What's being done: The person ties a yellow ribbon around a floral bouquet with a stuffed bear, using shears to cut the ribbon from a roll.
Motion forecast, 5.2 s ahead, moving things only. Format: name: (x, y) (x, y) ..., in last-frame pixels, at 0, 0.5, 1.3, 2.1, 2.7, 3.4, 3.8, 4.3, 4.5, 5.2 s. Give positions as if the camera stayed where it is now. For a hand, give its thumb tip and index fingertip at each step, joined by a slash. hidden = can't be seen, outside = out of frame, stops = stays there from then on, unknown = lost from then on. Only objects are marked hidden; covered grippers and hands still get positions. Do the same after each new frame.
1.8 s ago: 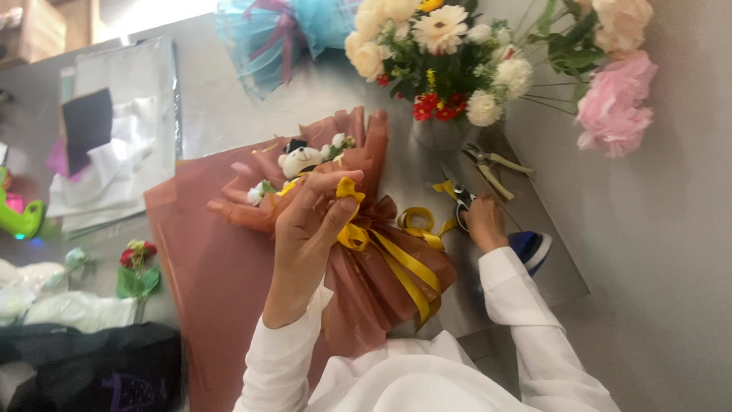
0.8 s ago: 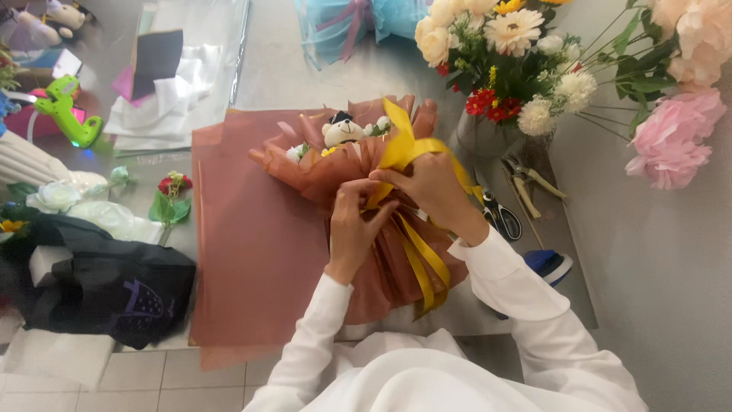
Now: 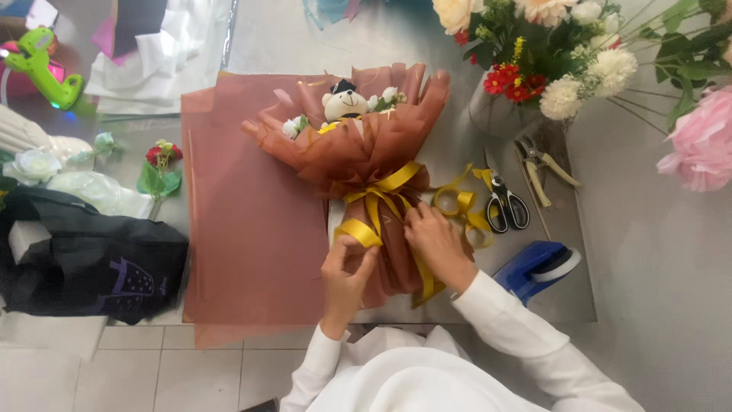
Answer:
yellow satin ribbon: (375, 197) (368, 204) (368, 200) (381, 187) (383, 188) (356, 198) (361, 199) (355, 201) stops
left hand: (373, 250)/(360, 246) (409, 268)/(402, 260) (417, 225)/(410, 220) (384, 166)/(383, 172) (377, 180)/(383, 173) (332, 202)/(350, 195) (293, 233)/(297, 226) (240, 263)/(196, 259) (325, 221)/(324, 214) (339, 205)/(325, 203)
right hand: (406, 230)/(412, 224) (382, 200)/(381, 183) (419, 166)/(426, 156) (401, 134)/(400, 107) (391, 155)/(375, 150) (379, 168)/(383, 160) (435, 166)/(436, 161) (448, 177)/(448, 164) (381, 202)/(393, 188) (365, 185)/(366, 186)

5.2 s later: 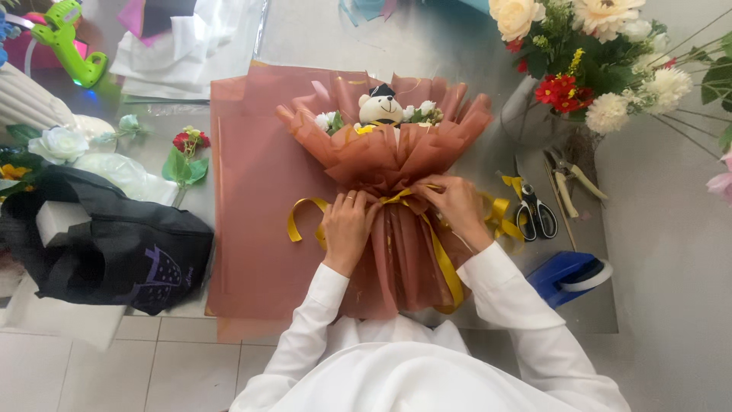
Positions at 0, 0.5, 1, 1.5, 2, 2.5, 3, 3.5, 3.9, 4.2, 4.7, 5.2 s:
left hand: (379, 204)/(365, 201) (376, 213)/(368, 213) (373, 215)/(366, 215) (360, 231)/(357, 239) (369, 249)/(365, 279) (372, 219)/(374, 211) (387, 183)/(397, 179) (395, 182)/(381, 168) (392, 182)/(388, 167) (400, 195)/(404, 190) stops
right hand: (414, 185)/(414, 187) (430, 171)/(430, 174) (431, 169)/(433, 172) (485, 231)/(478, 239) (416, 254)/(428, 240) (442, 251)/(440, 245) (428, 193)/(425, 189) (418, 195)/(424, 183) (406, 202)/(423, 180) (404, 197)/(410, 188) (407, 197)/(404, 198) (396, 204)/(399, 187)

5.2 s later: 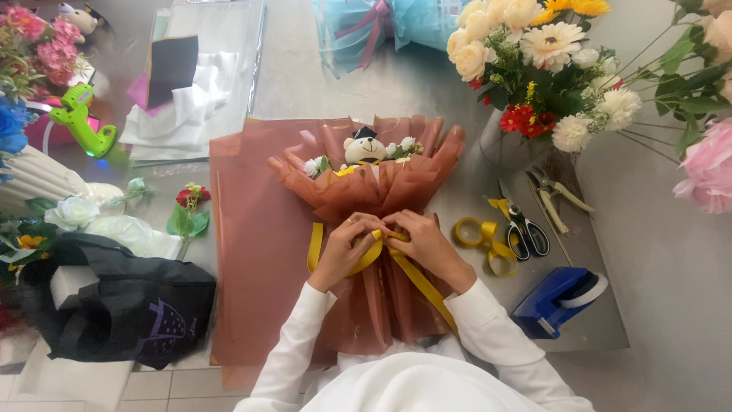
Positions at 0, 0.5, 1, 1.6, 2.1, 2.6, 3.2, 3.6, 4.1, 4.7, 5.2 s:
yellow satin ribbon: (382, 239) (386, 240) (383, 240) (383, 237) (388, 234) (390, 238) (385, 238) (364, 236) (362, 238) (359, 242) (357, 243)
left hand: (379, 232)/(385, 229) (371, 246)/(379, 246) (357, 253)/(368, 253) (329, 249)/(339, 247) (374, 247)/(368, 241) (379, 239)/(373, 234) (370, 247)/(361, 235) (338, 260)/(327, 233) (347, 245)/(319, 237) (338, 257)/(312, 248) (329, 269)/(309, 261)
right hand: (382, 238)/(382, 222) (388, 244)/(388, 234) (413, 225)/(415, 230) (431, 224)/(434, 231) (393, 246)/(410, 235) (413, 275)/(420, 280) (428, 296)/(443, 275) (376, 238)/(378, 235) (372, 236)/(387, 240) (375, 236)/(382, 232) (378, 234)/(384, 234)

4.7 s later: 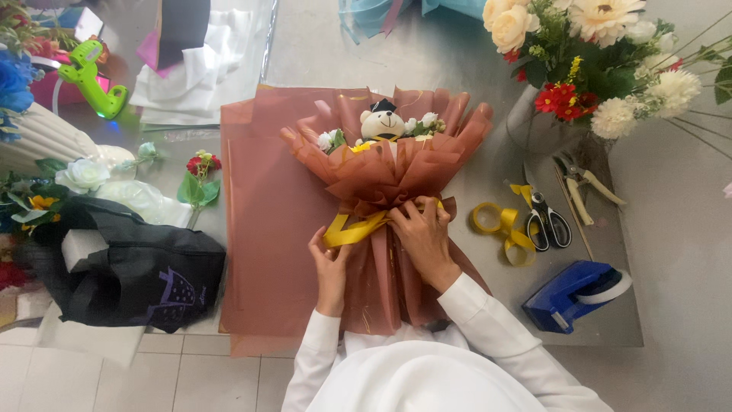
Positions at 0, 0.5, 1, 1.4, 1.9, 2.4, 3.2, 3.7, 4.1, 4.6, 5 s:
yellow satin ribbon: (372, 223) (369, 225) (368, 218) (389, 222) (392, 221) (392, 221) (393, 220) (397, 218) (404, 218) (408, 222) (397, 222)
left hand: (349, 238)/(323, 226) (339, 250)/(319, 239) (338, 276)/(333, 263) (337, 225)/(335, 230) (359, 220)/(352, 223) (360, 223)/(354, 222) (358, 221)/(354, 219) (355, 217)/(341, 212) (396, 226)/(386, 221) (395, 221)/(387, 217) (333, 207)/(334, 203)
right hand: (389, 219)/(397, 215) (392, 216)/(398, 217) (385, 227)/(392, 211) (413, 220)/(429, 211) (426, 227)/(436, 233) (429, 218)/(435, 206) (438, 220)/(438, 212) (454, 213)/(457, 209) (418, 239)/(429, 238) (446, 265)/(455, 269) (458, 253)/(461, 254)

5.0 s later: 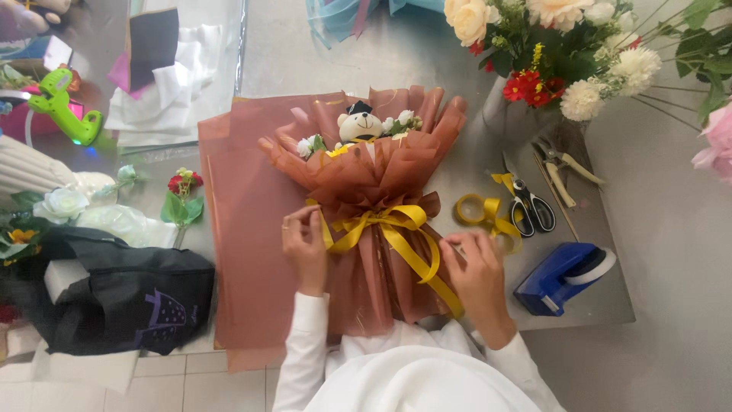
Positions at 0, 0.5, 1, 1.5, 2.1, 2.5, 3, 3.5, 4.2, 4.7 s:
yellow satin ribbon: (380, 221) (360, 221) (358, 224) (352, 229) (370, 239) (386, 226) (384, 226) (369, 230) stops
left hand: (314, 212)/(315, 209) (328, 243)/(327, 240) (313, 222)/(315, 224) (321, 245)/(322, 250) (437, 347)/(448, 353) (293, 300)/(293, 317) (369, 237)/(356, 230) (338, 235)/(332, 233) (344, 233)/(345, 226) (326, 237)/(322, 234)
right hand: (441, 246)/(445, 247) (376, 222)/(384, 231) (377, 221)/(380, 217) (372, 229)/(371, 224) (356, 229)/(350, 210) (453, 210)/(452, 208) (415, 233)/(428, 218) (387, 211)/(390, 229) (382, 223)/(387, 221) (380, 220)/(381, 223)

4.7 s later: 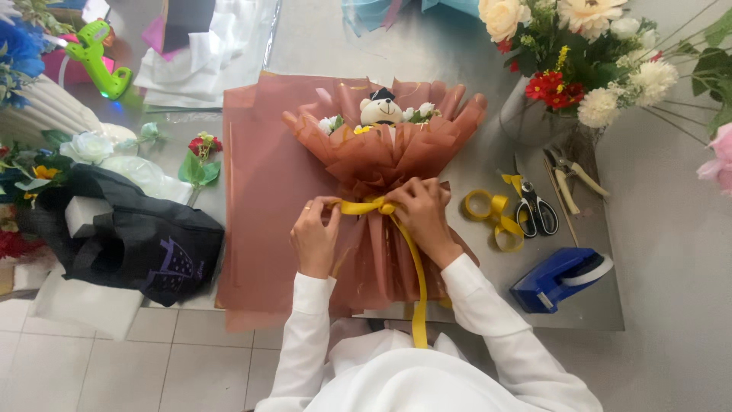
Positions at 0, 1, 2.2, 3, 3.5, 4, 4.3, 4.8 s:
yellow satin ribbon: (383, 207) (398, 207) (399, 199) (401, 197) (401, 196) (399, 196) (395, 198) (393, 197)
left hand: (340, 207)/(337, 204) (358, 218)/(348, 214) (357, 191)/(357, 195) (387, 196)/(379, 189) (389, 190)/(381, 188) (381, 187)/(372, 182) (355, 200)/(344, 201) (361, 200)/(355, 200)
right hand: (393, 198)/(394, 201) (441, 187)/(440, 175) (441, 194)/(441, 197) (387, 229)/(396, 220) (383, 250)/(390, 257) (398, 252)/(405, 244) (411, 194)/(428, 195) (421, 189)/(424, 190)

